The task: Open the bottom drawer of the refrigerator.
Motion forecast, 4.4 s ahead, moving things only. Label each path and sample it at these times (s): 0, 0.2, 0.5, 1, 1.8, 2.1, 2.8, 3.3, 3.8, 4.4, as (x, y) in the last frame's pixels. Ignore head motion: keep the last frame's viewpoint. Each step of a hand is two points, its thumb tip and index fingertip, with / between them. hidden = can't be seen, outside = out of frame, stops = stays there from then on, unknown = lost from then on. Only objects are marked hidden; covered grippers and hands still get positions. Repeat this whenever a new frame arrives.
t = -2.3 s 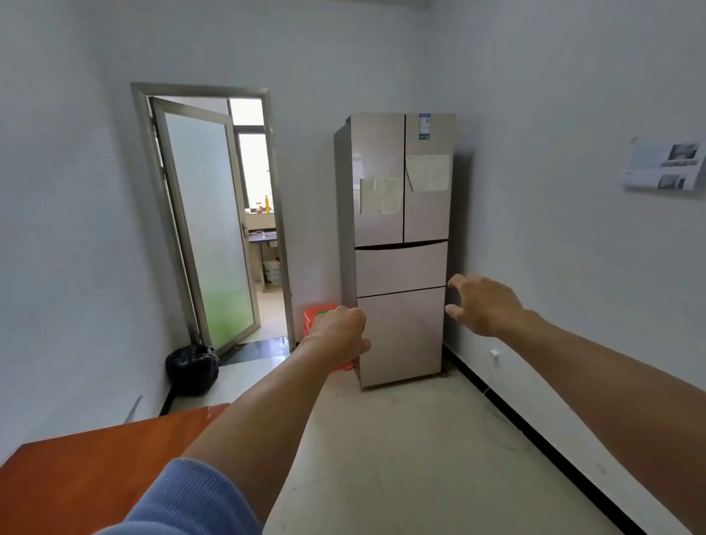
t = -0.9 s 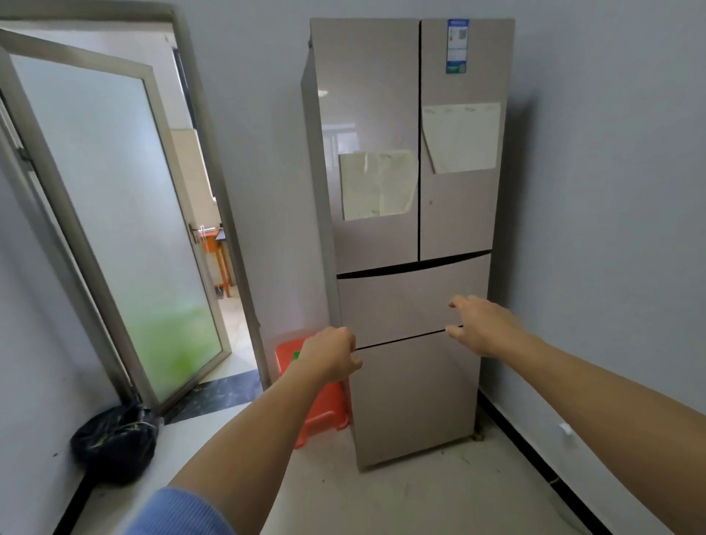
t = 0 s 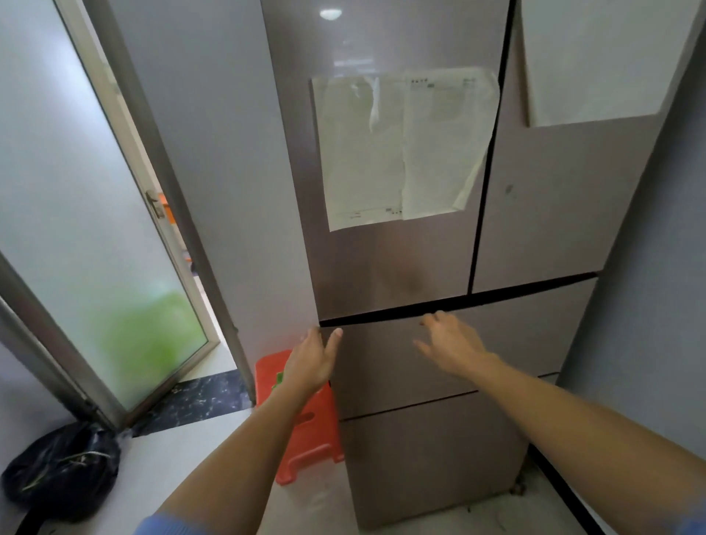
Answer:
beige refrigerator compartment door: (458, 347) (458, 347) (462, 350) (484, 370) (675, 479) (701, 454) outside (653, 403) stops
clear plastic refrigerator drawer: hidden hidden hidden (412, 330) (412, 330) (412, 330) (412, 330) (412, 330) (412, 330) (428, 337)
left hand: (339, 328)/(324, 339) (334, 304)/(326, 318) (333, 306)/(330, 317) (375, 378)/(368, 425) outside outside outside (542, 382)/(544, 388) (413, 357)/(417, 362) (382, 324)/(394, 323)
right hand: (413, 337)/(421, 319) (401, 329)/(408, 308) (395, 324)/(410, 316) (459, 382)/(461, 369) outside outside outside (667, 363)/(655, 347) (516, 320)/(510, 328) (506, 301)/(485, 304)

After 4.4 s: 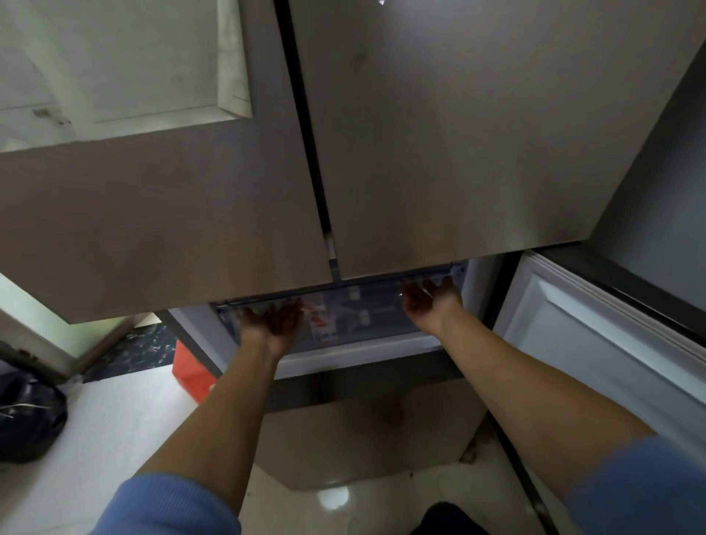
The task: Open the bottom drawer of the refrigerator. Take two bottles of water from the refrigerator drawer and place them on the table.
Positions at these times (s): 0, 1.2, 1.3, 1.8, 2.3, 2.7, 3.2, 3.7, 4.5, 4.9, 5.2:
clear plastic refrigerator drawer: (344, 312) (361, 382) (360, 386) (350, 390) (344, 381) stops
water bottle with red-white label: hidden (298, 358) (298, 358) (298, 358) (297, 355) (389, 328) (463, 360) (440, 366) outside hidden hidden
water bottle with red-white label: hidden (303, 394) (303, 394) (303, 394) (303, 394) (303, 394) (279, 395) (311, 389) outside hidden hidden
left hand: (251, 305)/(279, 300) (218, 431)/(269, 420) (221, 430)/(276, 423) (226, 436)/(251, 457) (215, 450)/(235, 462) (280, 358)/(285, 371) (374, 391)/(370, 381) (355, 350)/(346, 337) outside unknown
right hand: (440, 274)/(413, 275) (501, 389)/(457, 392) (498, 394)/(457, 402) (378, 325)/(383, 341) (350, 329)/(351, 347) (443, 301)/(443, 316) (503, 329)/(508, 331) (453, 327)/(471, 321) outside/(13, 432) unknown

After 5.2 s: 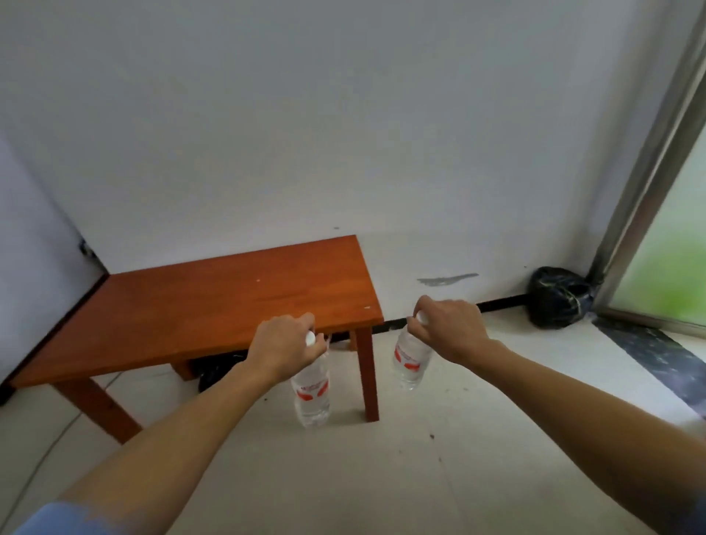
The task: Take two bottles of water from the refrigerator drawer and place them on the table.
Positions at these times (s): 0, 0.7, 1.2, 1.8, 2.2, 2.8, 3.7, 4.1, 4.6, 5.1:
water bottle with red-white label: (411, 355) (233, 289) (157, 286) (144, 261) (140, 251) (139, 247) hidden hidden hidden hidden
water bottle with red-white label: (311, 386) (176, 332) (94, 327) (101, 289) (121, 267) (128, 266) hidden hidden hidden hidden
left hand: (328, 332)/(310, 338) (161, 293)/(150, 299) (88, 285)/(79, 289) (94, 256)/(86, 258) (112, 241)/(110, 243) (122, 237)/(122, 240) (225, 264)/(222, 265) (343, 312)/(350, 310) (580, 489)/(580, 477) outside
right hand: (405, 314)/(421, 310) (213, 263)/(226, 261) (138, 259)/(153, 259) (133, 241)/(144, 242) (133, 234)/(142, 233) (134, 240)/(146, 231) (240, 281)/(258, 274) (356, 359)/(382, 357) outside outside

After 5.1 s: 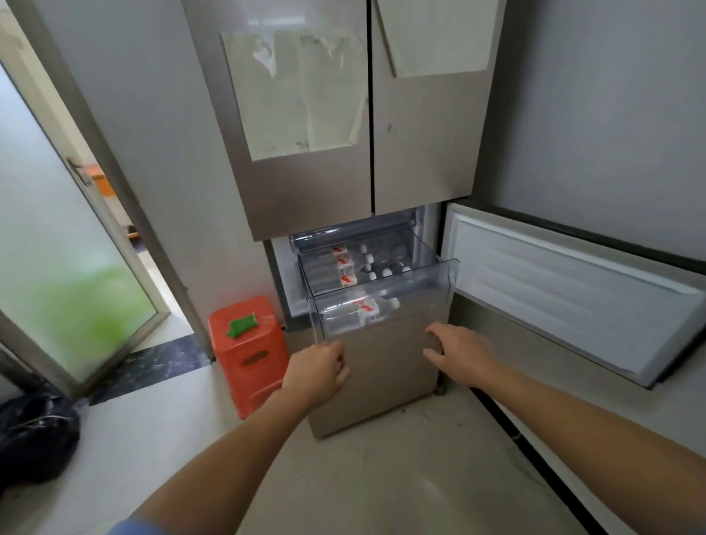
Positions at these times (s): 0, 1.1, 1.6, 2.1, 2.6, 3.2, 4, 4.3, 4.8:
water bottle with red-white label: hidden (355, 280) (375, 260) (400, 264) (403, 255) (409, 212) outside hidden hidden
water bottle with red-white label: hidden (348, 261) (348, 261) (329, 270) (335, 257) (354, 241) hidden hidden hidden
left hand: (347, 362)/(338, 361) (337, 283)/(333, 289) (345, 270)/(340, 273) (358, 263)/(360, 255) (365, 260)/(363, 252) (332, 227)/(326, 228) unknown
right hand: (422, 347)/(425, 328) (364, 280)/(370, 291) (388, 254)/(392, 262) (420, 254)/(426, 263) (412, 243)/(421, 248) (405, 191)/(410, 197) outside unknown

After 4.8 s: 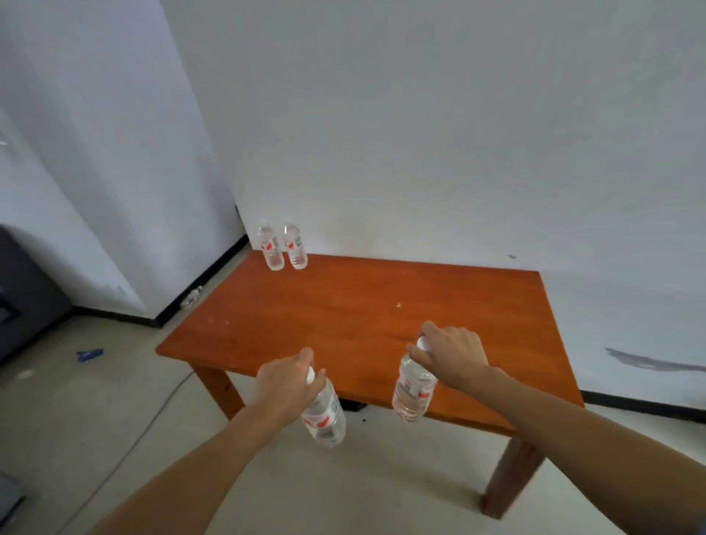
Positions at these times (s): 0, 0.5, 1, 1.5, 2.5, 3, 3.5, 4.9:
water bottle with red-white label: (415, 384) (321, 301) (286, 237) (296, 223) (273, 222) hidden hidden hidden
water bottle with red-white label: (323, 411) (254, 335) (249, 257) (274, 240) (248, 226) hidden hidden hidden
left hand: (326, 364)/(310, 368) (259, 298)/(250, 303) (259, 239)/(255, 238) (277, 229)/(274, 230) (314, 242)/(315, 242) (412, 441)/(417, 433) outside unknown
right hand: (406, 340)/(424, 335) (322, 276)/(335, 275) (297, 232)/(308, 233) (301, 225)/(310, 225) (337, 264)/(353, 262) outside unknown

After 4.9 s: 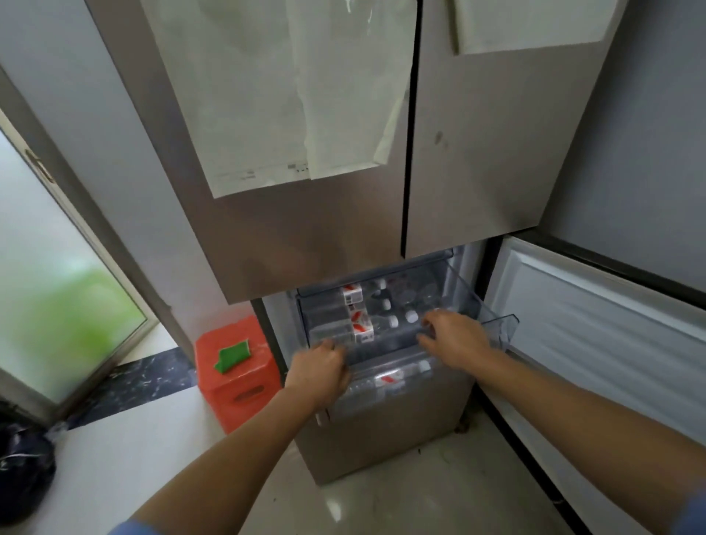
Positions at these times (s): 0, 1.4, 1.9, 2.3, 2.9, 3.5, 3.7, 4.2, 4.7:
water bottle with red-white label: (355, 330) (378, 322) (425, 312) (480, 296) (475, 300) (474, 300) (475, 300) (467, 306) (451, 294)
water bottle with red-white label: hidden hidden hidden (398, 303) (395, 306) (389, 310) (399, 317) (367, 338) (335, 332)
left hand: (350, 364)/(344, 353) (326, 355)/(318, 354) (361, 332)/(352, 334) (407, 282)/(403, 296) (402, 327)/(386, 316) (402, 311)/(376, 290) (411, 326)/(395, 302) (378, 323)/(369, 315) (323, 291)/(309, 293)
right hand: (418, 332)/(422, 321) (376, 307)/(379, 301) (438, 289)/(447, 292) (490, 277)/(500, 278) (478, 283)/(486, 282) (477, 284)/(486, 282) (477, 282)/(485, 281) (463, 291)/(472, 288) (431, 258)/(441, 256)

